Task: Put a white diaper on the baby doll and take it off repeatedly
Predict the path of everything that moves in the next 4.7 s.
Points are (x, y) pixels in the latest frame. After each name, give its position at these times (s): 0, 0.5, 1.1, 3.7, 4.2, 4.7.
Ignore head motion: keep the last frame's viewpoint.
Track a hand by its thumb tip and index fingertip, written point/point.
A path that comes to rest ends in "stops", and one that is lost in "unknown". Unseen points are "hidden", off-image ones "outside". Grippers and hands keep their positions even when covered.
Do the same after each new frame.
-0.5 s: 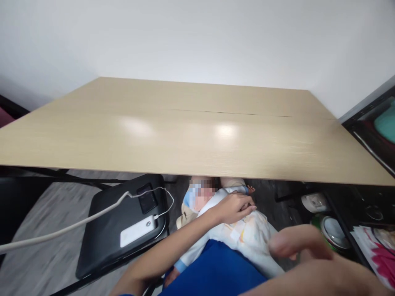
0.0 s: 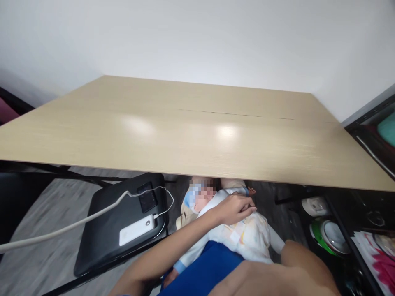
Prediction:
baby doll in white outfit: (228, 220) (224, 222) (229, 222) (218, 232) (218, 232) (215, 229)
white diaper with orange print: (248, 234) (245, 240) (247, 231) (234, 186) (237, 185) (240, 187)
left hand: (256, 210)/(254, 212) (248, 213)/(248, 210) (236, 231)/(239, 220) (249, 257)/(255, 238) stops

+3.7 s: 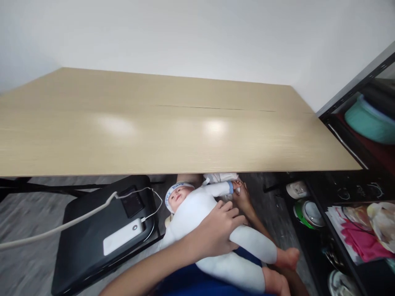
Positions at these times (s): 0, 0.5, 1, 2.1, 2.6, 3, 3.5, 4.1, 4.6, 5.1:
baby doll in white outfit: (207, 226) (207, 227) (205, 224) (206, 235) (215, 221) (215, 172) (213, 164) (208, 122) (208, 103) (208, 97)
white diaper with orange print: (222, 180) (226, 179) (228, 181) hidden hidden hidden hidden (224, 197) hidden hidden
left hand: (238, 245)/(243, 227) (239, 243)/(242, 225) (238, 245)/(241, 225) (176, 237)/(176, 223) (177, 221)/(185, 190) (185, 169)/(184, 156) (178, 163)/(179, 150) (189, 121)/(176, 119) (192, 106)/(180, 102) (192, 103)/(182, 98)
right hand: (231, 186)/(233, 179) (239, 191)/(240, 186) (244, 174)/(242, 174) (209, 192)/(205, 187) (234, 175)/(232, 171) (240, 157)/(241, 152) (245, 158)/(244, 152) (233, 124)/(236, 124) (231, 110)/(234, 108) (229, 104)/(233, 100)

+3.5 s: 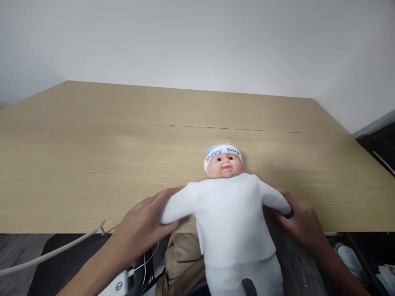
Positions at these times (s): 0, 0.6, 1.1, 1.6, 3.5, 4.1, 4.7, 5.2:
baby doll in white outfit: (236, 243) (224, 158) (221, 127) (221, 118) (227, 123) stops
white diaper with orange print: hidden (242, 263) hidden hidden outside (235, 233) (233, 244) (226, 232)
left hand: (181, 215)/(183, 191) (197, 148)/(181, 144) (201, 125)/(188, 121) (201, 121)/(190, 115) outside (229, 246)/(226, 232) (227, 272)/(225, 259) (211, 163)/(233, 152)
right hand: (272, 206)/(270, 194) (252, 150)/(255, 150) (247, 131)/(251, 127) (244, 122)/(248, 118) outside/(262, 282) (245, 237)/(248, 227) (214, 223)/(217, 195) (214, 223)/(214, 196)

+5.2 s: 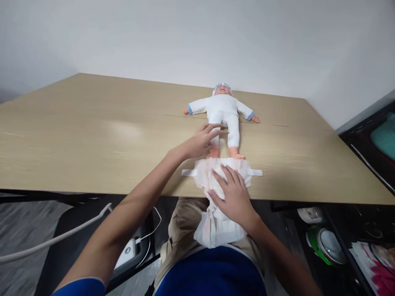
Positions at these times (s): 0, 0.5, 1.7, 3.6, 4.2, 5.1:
white diaper with orange print: (220, 200) (218, 194) (215, 153) (219, 140) stops
left hand: (209, 147)/(228, 137) (222, 149)/(234, 152) unknown
right hand: (210, 192)/(211, 172) (208, 194)/(210, 173) (209, 132)/(210, 127) (237, 140)/(228, 133) (244, 144)/(233, 143) (231, 156)/(228, 138)

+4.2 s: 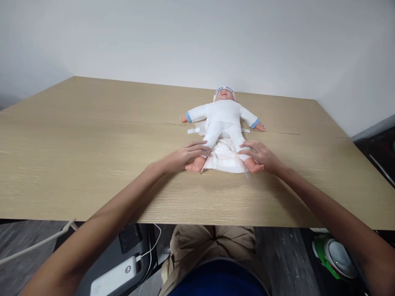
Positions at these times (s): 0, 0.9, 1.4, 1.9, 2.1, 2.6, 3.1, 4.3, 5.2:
baby doll in white outfit: (223, 120) (221, 129) stops
white diaper with orange print: (223, 155) (224, 153) (224, 130) (223, 124) (222, 130) (220, 141) (222, 147) (219, 145) (218, 143)
left hand: (199, 163)/(211, 158) (207, 162)/(212, 158) (211, 117)/(209, 125) (215, 104)/(214, 116) (210, 108)/(211, 122) (211, 118)/(209, 117) (240, 141)/(237, 132) (241, 145)/(239, 122) (194, 142)/(186, 145)
right hand: (251, 156)/(238, 155) (237, 172)/(233, 152) (240, 124)/(237, 130) unknown

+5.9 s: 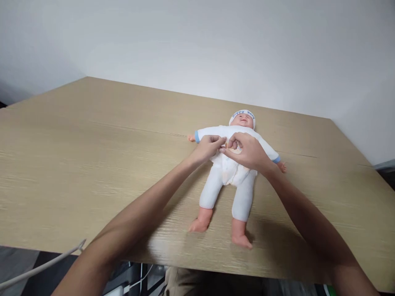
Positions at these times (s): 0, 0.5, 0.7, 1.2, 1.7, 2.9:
left hand: (230, 137)/(218, 149) (224, 142)/(219, 141) (220, 137)/(217, 140) (225, 190)/(215, 193) (230, 181)/(221, 184) (231, 179)/(224, 178)
right hand: (222, 148)/(230, 148) (228, 144)/(233, 144) (232, 141)/(233, 138) (239, 208)/(240, 212) (239, 187)/(239, 183) (243, 184)/(248, 183)

